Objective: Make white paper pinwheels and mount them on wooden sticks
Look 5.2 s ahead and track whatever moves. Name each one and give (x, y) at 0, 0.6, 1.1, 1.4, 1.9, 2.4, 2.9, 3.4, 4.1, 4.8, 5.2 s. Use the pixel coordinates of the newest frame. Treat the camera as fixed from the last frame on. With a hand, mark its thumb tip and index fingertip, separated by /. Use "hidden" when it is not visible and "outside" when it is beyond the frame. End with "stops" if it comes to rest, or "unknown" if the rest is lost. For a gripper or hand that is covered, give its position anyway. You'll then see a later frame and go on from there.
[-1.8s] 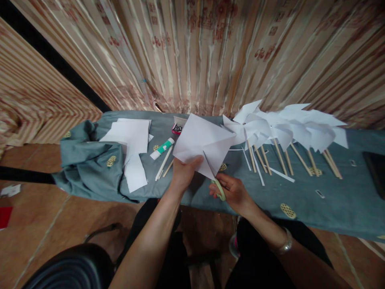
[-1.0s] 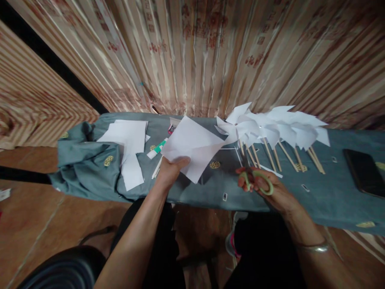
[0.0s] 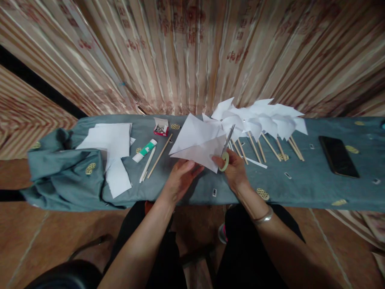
creased white paper square: (197, 142) (173, 139) (177, 139) (180, 140) (179, 140) (178, 140) (183, 143) (184, 143) (187, 145) stops
scissors with pale green handles: (226, 150) (207, 178) stops
left hand: (194, 161)/(195, 154) (175, 147)/(164, 137) (177, 148)/(167, 136) (180, 149)/(171, 139) (179, 149)/(172, 141) (180, 149)/(172, 140) (186, 154)/(177, 143) (186, 154)/(177, 143) (189, 156)/(181, 146) stops
right hand: (212, 157)/(216, 153) (206, 184)/(199, 183) (202, 189)/(198, 190) (203, 188)/(199, 188) (201, 191)/(199, 188) (201, 191)/(199, 187) (202, 191)/(199, 186) (201, 191)/(199, 185) (200, 192)/(199, 184) (200, 189)/(199, 185) (200, 188)/(199, 185)

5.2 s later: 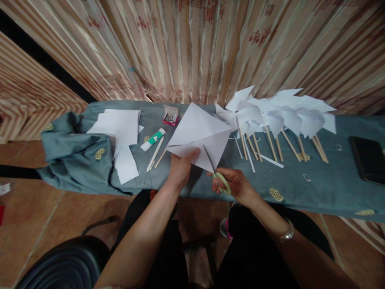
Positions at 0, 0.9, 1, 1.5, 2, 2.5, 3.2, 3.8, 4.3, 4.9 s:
creased white paper square: (200, 136) (199, 137) (200, 137) (200, 138) (194, 141) (216, 170) (203, 146) (188, 131) (193, 135) (192, 135)
scissors with pale green handles: (215, 173) (216, 171) (216, 171) (216, 172) (255, 161) (248, 155) (237, 148) (212, 179) stops
left hand: (201, 149)/(192, 137) (201, 148)/(192, 136) (201, 148)/(192, 137) (202, 149)/(193, 138) (195, 153)/(187, 138) (214, 172)/(208, 161) (213, 159)/(206, 150) (198, 145)/(187, 131) (201, 147)/(190, 135) (200, 147)/(190, 135)
right hand: (210, 182)/(208, 179) (209, 181)/(207, 178) (210, 181)/(207, 178) (209, 182)/(206, 178) (249, 174)/(243, 164) (238, 168)/(239, 155) (222, 155)/(226, 150) (207, 193)/(206, 193) (207, 189)/(206, 192) (204, 191)/(205, 189)

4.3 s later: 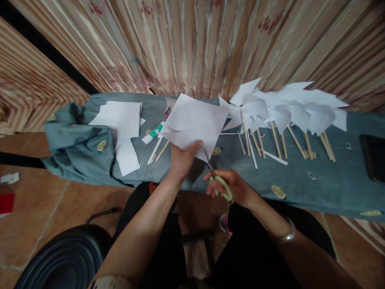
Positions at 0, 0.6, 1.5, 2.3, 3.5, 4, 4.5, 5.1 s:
creased white paper square: (195, 128) (194, 128) (197, 131) (202, 132) (204, 136) (204, 135) (204, 136) (198, 134)
left hand: (203, 141)/(192, 128) (202, 140)/(191, 128) (201, 145)/(196, 135) (205, 148)/(200, 144) (207, 151)/(203, 146) (208, 151)/(203, 147) (209, 151)/(204, 146) (203, 148)/(197, 141)
right hand: (208, 183)/(206, 186) (204, 184)/(205, 183) (206, 184)/(207, 181) (206, 182)/(206, 178) (206, 178)/(207, 177) (206, 178)/(208, 178) (206, 178)/(208, 178) (209, 178)/(209, 181)

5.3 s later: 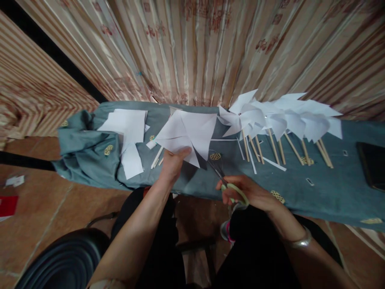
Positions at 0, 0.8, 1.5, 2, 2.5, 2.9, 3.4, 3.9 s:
creased white paper square: (187, 136) (214, 161) (217, 136) (200, 139) (188, 130) stops
scissors with pale green handles: (223, 180) (246, 154) (243, 150) (231, 152) (214, 175) stops
left hand: (194, 148)/(187, 140) (210, 171)/(208, 163) (192, 146)/(200, 148) (205, 152)/(199, 144) (196, 141)/(188, 130) (200, 144)/(190, 131) stops
right hand: (222, 192)/(218, 191) (234, 164)/(234, 156) (233, 147)/(234, 145) (217, 157)/(220, 153) (214, 182)/(205, 186) (213, 180)/(208, 186) (210, 181)/(208, 186) (209, 182)/(208, 185)

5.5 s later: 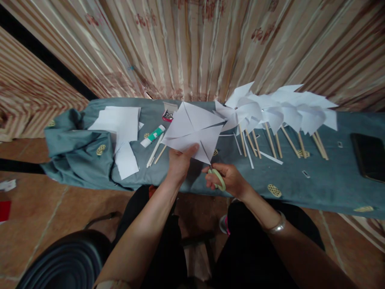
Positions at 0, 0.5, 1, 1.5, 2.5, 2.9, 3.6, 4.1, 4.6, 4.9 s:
creased white paper square: (194, 131) (197, 134) (197, 134) (197, 134) (197, 133) (199, 135) (198, 134) (204, 137) (200, 135) (200, 136)
left hand: (200, 145)/(195, 140) (202, 147)/(198, 145) (203, 148)/(198, 145) (203, 147)/(198, 145) (203, 147)/(196, 139) (204, 147)/(195, 134) (199, 144)/(192, 133) (206, 148)/(201, 142) (204, 147)/(195, 136) (205, 147)/(195, 136)

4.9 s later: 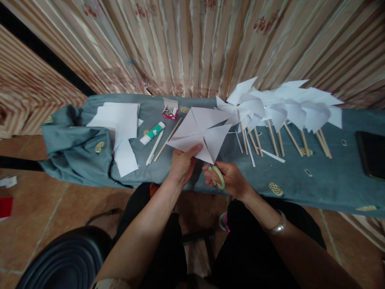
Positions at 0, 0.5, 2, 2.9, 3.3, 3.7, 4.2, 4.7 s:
creased white paper square: (200, 132) (199, 132) (204, 151) stops
scissors with pale green handles: (213, 167) (213, 166) (277, 163) stops
green and white glue stick: (152, 133) (152, 133) (152, 133) (152, 133) (151, 133) (186, 161) (234, 126) (218, 138)
white glue stick cap: (144, 140) (144, 140) (144, 140) (144, 140) (143, 139) (170, 169) (175, 142) hidden
left hand: (205, 145)/(196, 133) (205, 144)/(195, 132) (195, 162)/(182, 142) (175, 158)/(177, 146) (147, 141)/(147, 133) (176, 169)/(178, 159) (179, 147)/(179, 138) (178, 137)/(183, 123)
right hand: (201, 174)/(205, 173) (201, 173)/(205, 174) (275, 170)/(283, 166) (210, 161)/(201, 151) (208, 159)/(201, 149) (189, 162)/(189, 152) (246, 108)/(233, 121) (225, 129)/(222, 134)

